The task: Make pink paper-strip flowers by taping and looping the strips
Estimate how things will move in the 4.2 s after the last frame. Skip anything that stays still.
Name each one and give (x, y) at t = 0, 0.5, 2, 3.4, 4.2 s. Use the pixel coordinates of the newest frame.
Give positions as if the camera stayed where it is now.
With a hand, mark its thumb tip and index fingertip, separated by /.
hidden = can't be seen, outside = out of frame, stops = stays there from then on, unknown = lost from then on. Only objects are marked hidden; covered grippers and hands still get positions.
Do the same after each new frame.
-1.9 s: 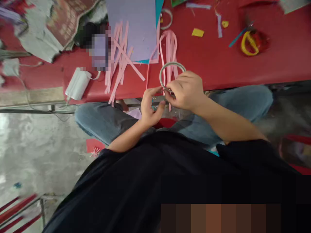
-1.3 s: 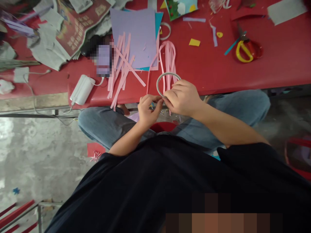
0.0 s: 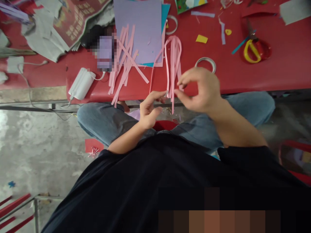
small piece of double-sided tape: (167, 93) (171, 99) (174, 98) hidden hidden
left hand: (162, 108)/(166, 93) (163, 111)/(173, 98) (167, 112)/(174, 96) unknown
right hand: (176, 90)/(180, 87) (171, 103)/(181, 107) (170, 108)/(186, 111) (182, 88)/(198, 97) (199, 84)/(217, 87)

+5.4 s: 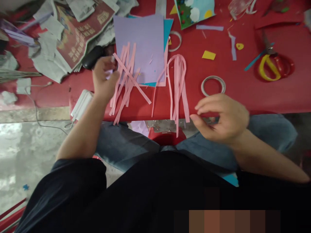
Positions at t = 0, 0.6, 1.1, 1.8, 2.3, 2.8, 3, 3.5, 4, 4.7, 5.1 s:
small piece of double-sided tape: hidden (175, 106) (180, 114) (178, 114) (177, 114) (176, 112) (176, 113) (175, 112) (176, 112) (172, 114) (173, 106)
left hand: (120, 75)/(114, 60) (166, 138)/(173, 105) (169, 140)/(180, 113) (168, 134)/(179, 112) (167, 131)/(176, 112) (168, 131)/(176, 112) (168, 132)/(175, 112) (167, 132)/(174, 110) (168, 133)/(174, 111) (166, 130)/(170, 108) (165, 129)/(175, 105)
right hand: (193, 115)/(198, 114) (183, 107)/(184, 98) (181, 117)/(179, 118) (174, 119)/(180, 117) (176, 117)/(177, 116) (176, 115)/(177, 116) (175, 116)/(176, 117) (175, 116)/(176, 118) (175, 117)/(176, 114) (178, 128)/(169, 112) (175, 145)/(171, 143)

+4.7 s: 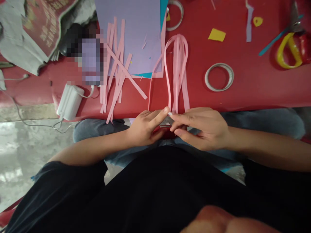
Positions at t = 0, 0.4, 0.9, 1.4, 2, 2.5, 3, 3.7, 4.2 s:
small piece of double-sided tape: (170, 113) (171, 104) (154, 106) (160, 110) (174, 110) (174, 116) (173, 115) (173, 115) (174, 117)
left hand: (164, 129)/(167, 107) (162, 132)/(174, 102) (156, 116)/(157, 110) (158, 111)/(162, 110) (152, 129)/(176, 110) (161, 145)/(175, 116) (155, 136)/(176, 114) (153, 139)/(178, 117) (148, 139)/(178, 117)
right hand: (177, 131)/(166, 116) (173, 150)/(169, 147) (173, 123)/(173, 123) (177, 112)/(176, 114) (177, 115)/(174, 116) (180, 117)/(179, 119) (177, 115)/(176, 116) (179, 115)/(177, 115) (179, 115)/(182, 118)

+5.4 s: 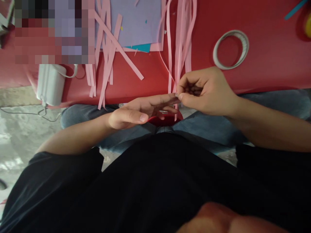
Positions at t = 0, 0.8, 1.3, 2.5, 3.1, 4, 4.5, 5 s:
small piece of double-sided tape: (177, 95) (178, 99) (177, 97) (173, 90) (173, 90) (177, 118) (178, 117) (185, 114)
left hand: (145, 117)/(181, 100) (159, 143)/(180, 97) (161, 142)/(181, 99) (167, 132)/(179, 92) (170, 121)/(180, 87) (160, 106)/(162, 93) (163, 111)/(155, 86) (165, 111)/(167, 94)
right hand: (175, 100)/(182, 100) (181, 97)/(183, 99) (184, 95)/(179, 97) (177, 94)/(180, 97) (173, 93)/(176, 95) (177, 117)/(176, 117) (179, 117)/(180, 116) (184, 113)/(186, 114)

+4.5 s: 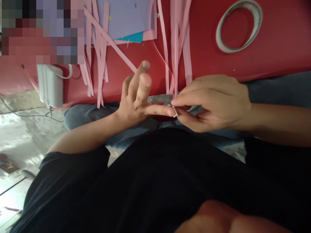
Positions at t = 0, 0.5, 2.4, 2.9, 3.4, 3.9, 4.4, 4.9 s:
small piece of double-sided tape: (175, 112) (183, 109) (169, 114) (164, 111) (159, 107) (164, 113) (151, 83) (141, 58)
left hand: (161, 106)/(147, 79) (163, 107)/(165, 88) unknown
right hand: (174, 112)/(174, 112) (180, 107)/(181, 109) (170, 118)/(173, 113) unknown

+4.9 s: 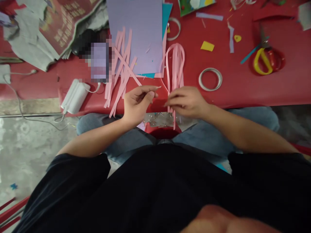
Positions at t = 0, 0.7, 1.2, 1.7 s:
looped bundle of pink paper strips: (175, 72) (175, 82) (171, 112) (164, 111)
small piece of double-sided tape: (159, 87) (147, 76) (165, 120) (161, 119)
left hand: (156, 91)/(157, 89) (143, 92)/(144, 79) (161, 130)/(158, 119) (162, 126)/(159, 115)
right hand: (170, 102)/(166, 105) (174, 93)/(180, 94) (171, 115)/(172, 113) (170, 115)/(171, 113)

